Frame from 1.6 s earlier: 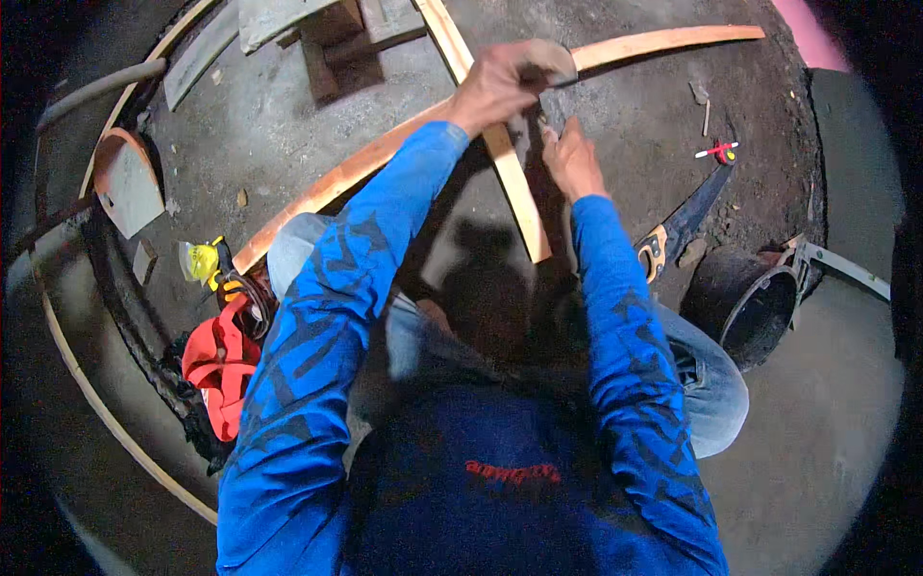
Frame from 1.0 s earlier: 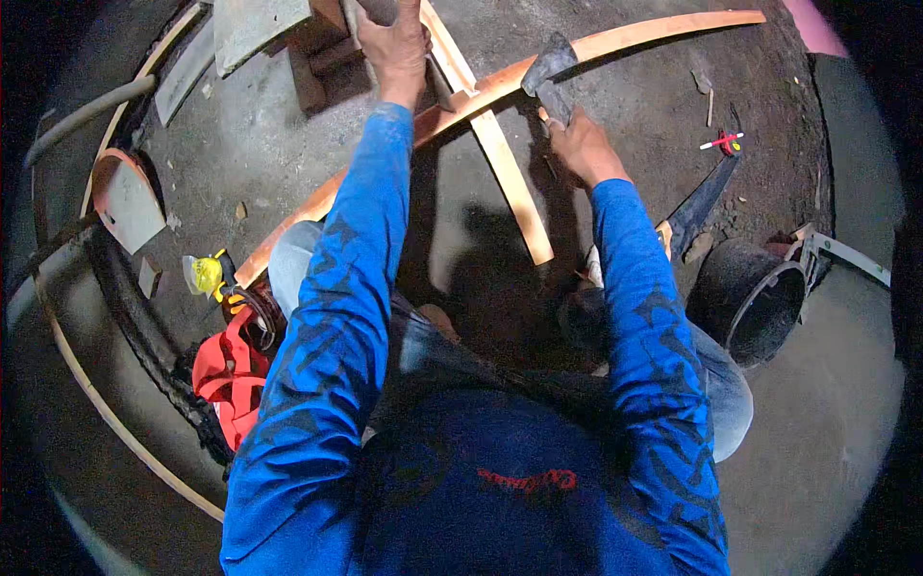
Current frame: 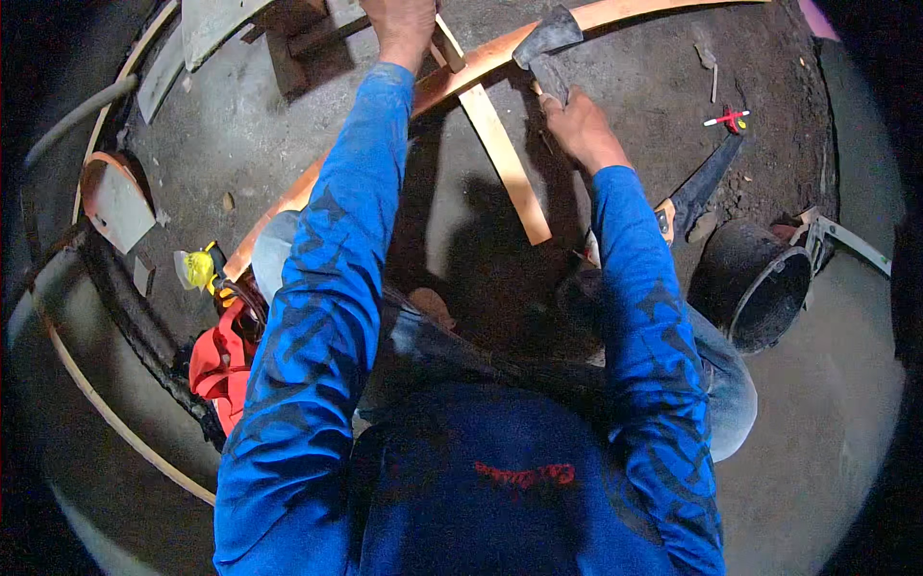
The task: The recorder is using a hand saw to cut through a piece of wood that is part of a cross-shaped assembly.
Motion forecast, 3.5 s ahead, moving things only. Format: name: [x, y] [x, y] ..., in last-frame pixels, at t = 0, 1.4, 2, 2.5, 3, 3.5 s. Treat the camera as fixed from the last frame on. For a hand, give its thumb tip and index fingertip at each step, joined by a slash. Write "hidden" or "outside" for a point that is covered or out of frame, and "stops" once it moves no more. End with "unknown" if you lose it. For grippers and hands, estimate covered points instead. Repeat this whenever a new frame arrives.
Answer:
hatchet with dark handle: [548, 71] hidden outside outside outside outside
machete-like blade with wooden handle: [437, 35] hidden [441, 7] [439, 5] [448, 6] outside
left hand: outside outside outside outside/[465, 3] outside [509, 9]/[487, 24]
right hand: [544, 97]/[566, 96] outside [553, 6]/outside outside [615, 31]/outside [624, 41]/outside

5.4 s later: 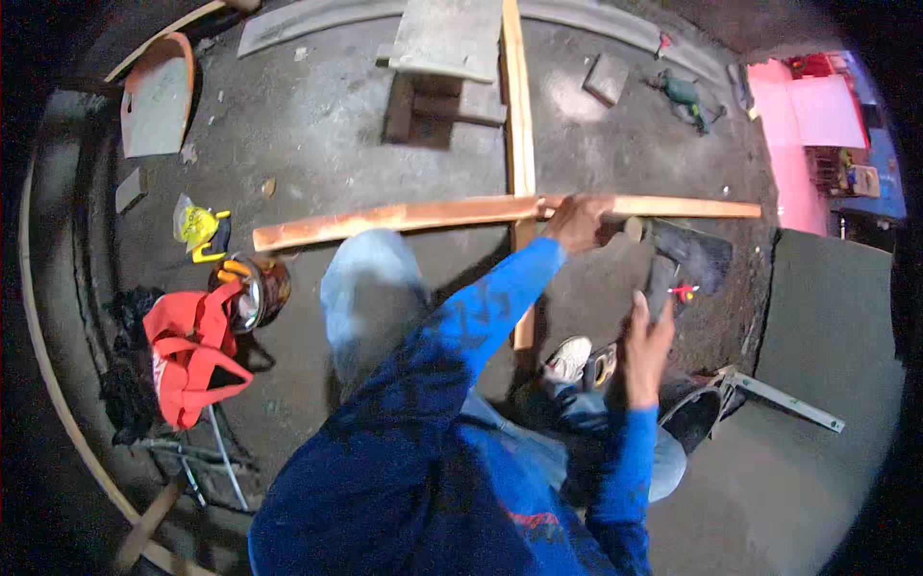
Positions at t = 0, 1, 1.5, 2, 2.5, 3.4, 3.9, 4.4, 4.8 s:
hatchet with dark handle: [669, 274] [799, 349] [791, 434] [650, 285] [595, 286] [584, 278] stops
machete-like blade with wooden handle: [588, 220] [592, 219] [594, 226] [594, 218] [598, 219] [539, 280] [546, 277] [549, 276] [544, 282]
notched wooden beam: [531, 207] [531, 207] [531, 207] [531, 207] [535, 212] [533, 228] [526, 229] stops
left hand: [611, 223]/[609, 210] [613, 227]/[615, 214] [616, 233]/[610, 221] [616, 233]/[613, 218] [479, 232]/[472, 188] [481, 249]/[476, 213] [480, 254]/[470, 222] [482, 251]/[473, 219] [482, 256]/[470, 231]
right hand: [662, 313]/[681, 301] [729, 342]/[725, 334] [756, 383]/[761, 366] [640, 307]/[643, 309] [582, 298]/[595, 303] [546, 303]/[542, 314] [556, 299]/[555, 310] [558, 293]/[563, 311] [546, 308]/[559, 311]

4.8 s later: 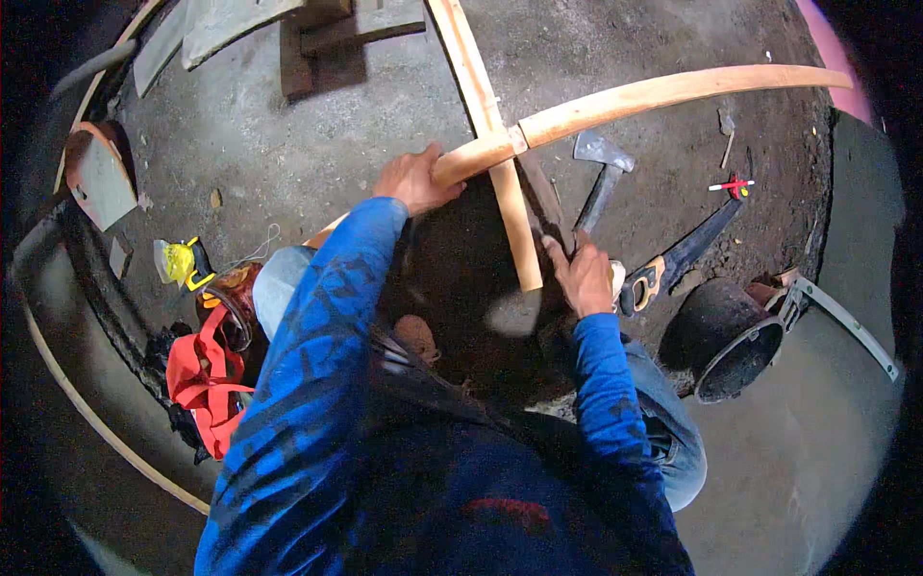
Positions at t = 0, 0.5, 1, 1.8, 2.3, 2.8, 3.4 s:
machete-like blade with wooden handle: [545, 204] [542, 213] [550, 208] [552, 208] [531, 219] [467, 236] [411, 253]
notched wooden beam: [516, 138] [513, 151] [513, 154] [518, 145] [506, 114] [506, 112] [521, 87]
plain wooden beam: [486, 118] [486, 118] [486, 118] [486, 118] [486, 118] [479, 94] [431, 60]
left hand: [458, 188]/[438, 159] [452, 197]/[433, 171] [455, 199]/[438, 173] [460, 193]/[443, 167] [451, 159]/[438, 160] [458, 160]/[434, 165] [466, 152]/[427, 129]
right hand: [552, 240]/[573, 237] [553, 250]/[559, 232] [557, 251]/[570, 243] [575, 267]/[586, 269] [548, 252]/[560, 255] [517, 266]/[543, 250] [477, 275]/[494, 257]

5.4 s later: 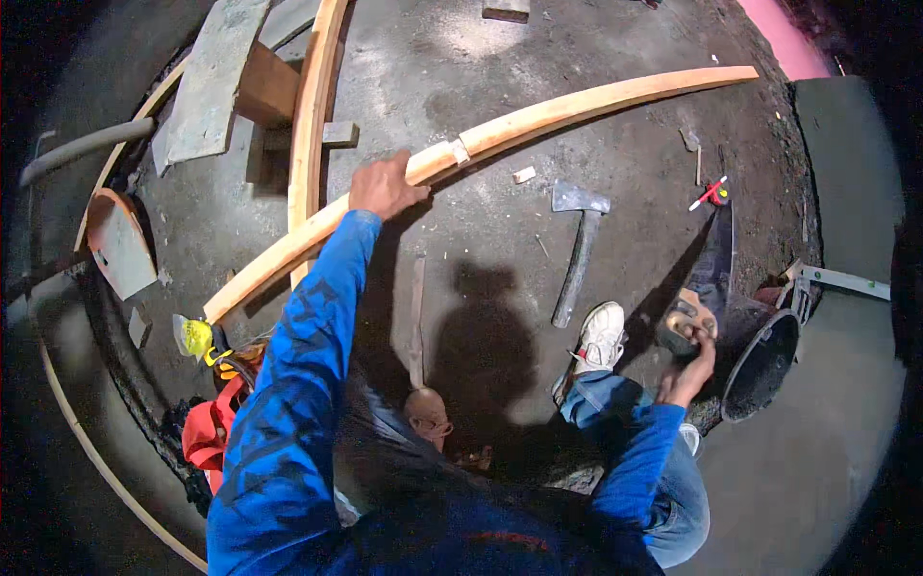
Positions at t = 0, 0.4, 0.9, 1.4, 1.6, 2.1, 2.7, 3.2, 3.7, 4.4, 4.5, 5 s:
hand saw: [707, 281] [628, 217] [490, 175] [492, 185] [490, 205] [494, 252] [455, 175] [477, 178] [507, 247] [501, 219] [498, 202] [493, 229]
right hand: [700, 337]/[693, 330] [646, 349]/[664, 353] [508, 314]/[516, 285] [536, 289]/[551, 279] [551, 303]/[568, 291] [557, 340]/[571, 307] [500, 272]/[517, 238] [528, 283]/[542, 259] [559, 361]/[575, 336] [555, 315]/[570, 290] [556, 303]/[567, 281] [535, 321]/[551, 295]

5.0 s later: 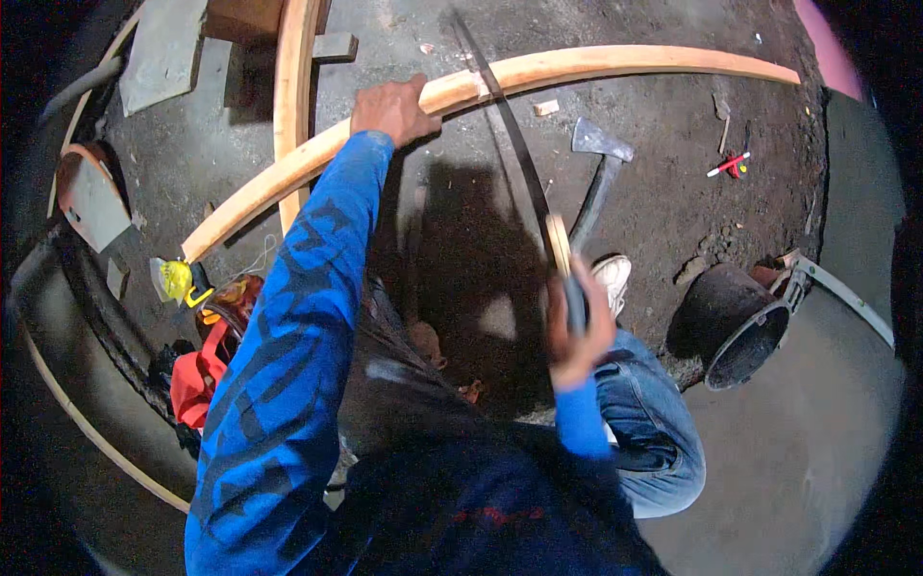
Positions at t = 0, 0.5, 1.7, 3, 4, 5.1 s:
hand saw: [529, 180] [538, 207] [510, 224] [528, 126] [542, 191] [529, 197]
right hand: [555, 278]/[575, 253] [559, 286]/[579, 264] [534, 339]/[554, 305] [563, 255]/[578, 226] [593, 256]/[608, 237] [546, 302]/[569, 273]

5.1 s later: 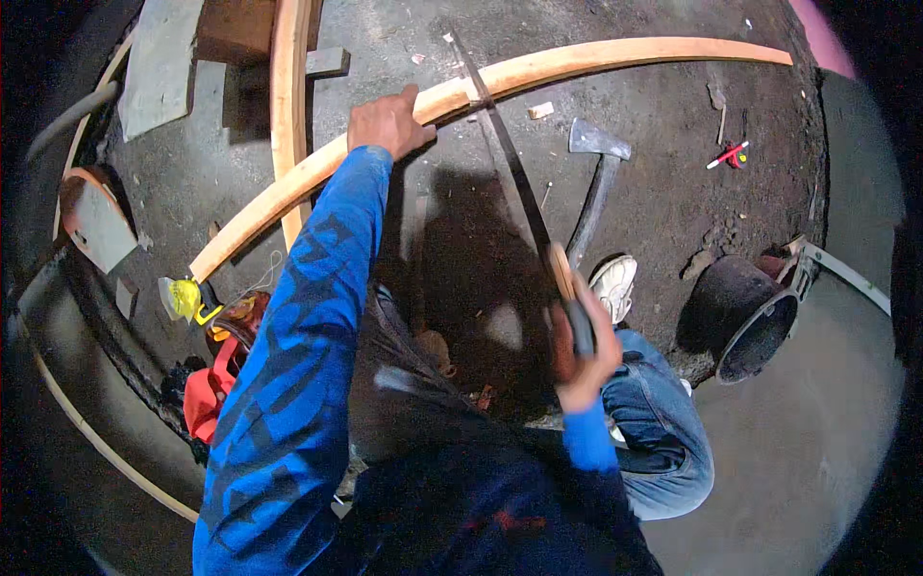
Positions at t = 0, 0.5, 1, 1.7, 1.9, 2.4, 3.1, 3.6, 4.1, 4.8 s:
hand saw: [526, 202] [524, 216] [497, 107] [526, 230] [472, 108] [504, 187] [467, 110] [531, 113] [546, 182] [505, 111]
right hand: [549, 306]/[570, 276] [547, 287]/[567, 257] [555, 204]/[571, 180] [546, 323]/[567, 289] [501, 230]/[520, 188] [518, 291]/[535, 244] [499, 227]/[512, 189] [563, 202]/[580, 176] [600, 293]/[614, 267] [563, 186]/[579, 165]

